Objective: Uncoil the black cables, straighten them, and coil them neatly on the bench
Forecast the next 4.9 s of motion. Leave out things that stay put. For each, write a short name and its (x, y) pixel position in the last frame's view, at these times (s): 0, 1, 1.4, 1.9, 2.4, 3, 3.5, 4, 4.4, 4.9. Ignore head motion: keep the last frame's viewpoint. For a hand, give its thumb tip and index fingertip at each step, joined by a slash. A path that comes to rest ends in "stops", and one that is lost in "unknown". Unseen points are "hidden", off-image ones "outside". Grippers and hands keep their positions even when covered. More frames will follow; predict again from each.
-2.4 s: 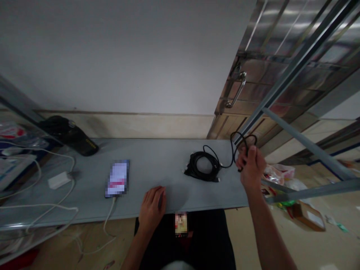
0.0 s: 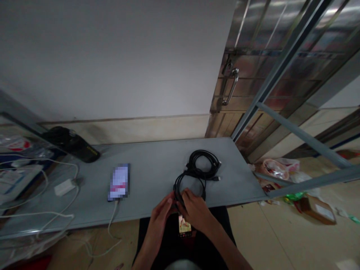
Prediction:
black cable: (189, 187) (179, 192) (168, 193) (176, 197) (187, 199) (167, 197) (165, 196) (166, 181) (166, 177) (159, 169)
left hand: (172, 200)/(176, 193) (169, 206)/(174, 200) (163, 203)/(165, 197) (104, 201)/(106, 194) (104, 196)/(107, 189) (156, 197)/(163, 195) (154, 191)/(159, 192) (159, 182)/(157, 180) (171, 196)/(173, 185) (159, 187)/(168, 177)
right hand: (179, 202)/(179, 197) (172, 206)/(171, 206) (175, 203)/(169, 199) (246, 180)/(248, 190) (290, 187)/(289, 198) (171, 217)/(171, 218) (167, 222)/(169, 207) (183, 191)/(173, 189) (184, 185)/(174, 177) (201, 180)/(201, 169)

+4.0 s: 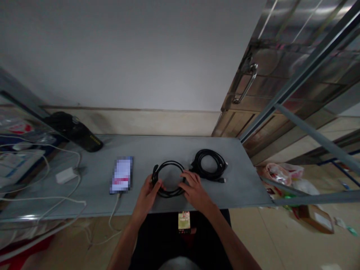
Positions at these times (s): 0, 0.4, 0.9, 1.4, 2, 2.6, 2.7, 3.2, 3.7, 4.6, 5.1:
black cable: (170, 178) (171, 174) (163, 165) stops
black cable: (209, 164) (209, 164) (209, 164) (209, 164) (209, 161) (258, 155) (249, 163) (209, 186) (231, 184) (193, 193) (196, 193)
left hand: (164, 180)/(161, 176) (174, 195)/(178, 184) (162, 183)/(173, 175) (168, 181)/(172, 176) (167, 182)/(170, 179) (194, 217)/(189, 191) (198, 220)/(193, 192) (185, 227)/(189, 210) (197, 233)/(203, 228) unknown
right hand: (187, 190)/(177, 187) (188, 183)/(179, 175) (206, 180)/(207, 169) (210, 179)/(211, 174) (222, 168)/(219, 170) outside/(354, 214) (357, 194)/(330, 222) (235, 198)/(225, 205) (325, 200)/(291, 204) (307, 197)/(288, 197) (291, 194)/(273, 193)

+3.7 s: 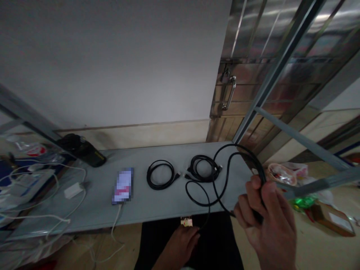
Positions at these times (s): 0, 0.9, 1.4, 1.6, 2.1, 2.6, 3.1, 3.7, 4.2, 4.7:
black cable: (220, 184) (190, 197) (188, 194) (187, 195) (184, 210) (176, 222) (180, 226) (161, 170) (162, 171) (160, 168)
right hand: (266, 179)/(249, 188) (289, 189)/(276, 191) (273, 187)/(262, 189) (237, 189)/(229, 194) (192, 197)/(187, 213) unknown

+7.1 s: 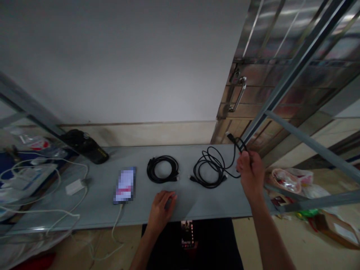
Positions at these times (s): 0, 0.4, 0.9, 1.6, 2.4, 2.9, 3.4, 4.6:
black cable: (217, 162) (229, 168) (195, 203) (191, 203) (203, 204) (194, 199) (172, 215) (162, 167)
left hand: (175, 198)/(176, 194) (185, 210)/(183, 197) (190, 224)/(192, 210) (172, 209)/(174, 197) (87, 202)/(104, 201) (130, 198)/(144, 191) unknown

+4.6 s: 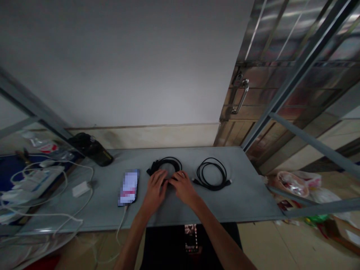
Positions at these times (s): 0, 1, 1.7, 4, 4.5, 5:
black cable: (212, 174) (212, 174) (218, 176) (225, 194) (208, 204) (191, 212)
left hand: (165, 181)/(166, 172) (172, 184)/(173, 178) (172, 187)/(171, 177) (142, 203)/(149, 197) unknown
right hand: (174, 185)/(167, 182) (212, 190)/(212, 188) (212, 189)/(214, 190) unknown

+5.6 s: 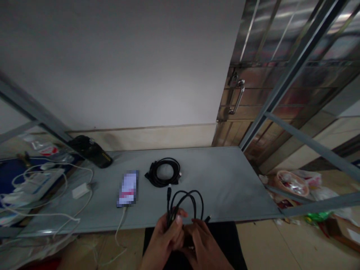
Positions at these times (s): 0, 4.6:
black cable: (186, 208) (196, 173)
left hand: (177, 214)/(185, 216) (165, 198)/(165, 190)

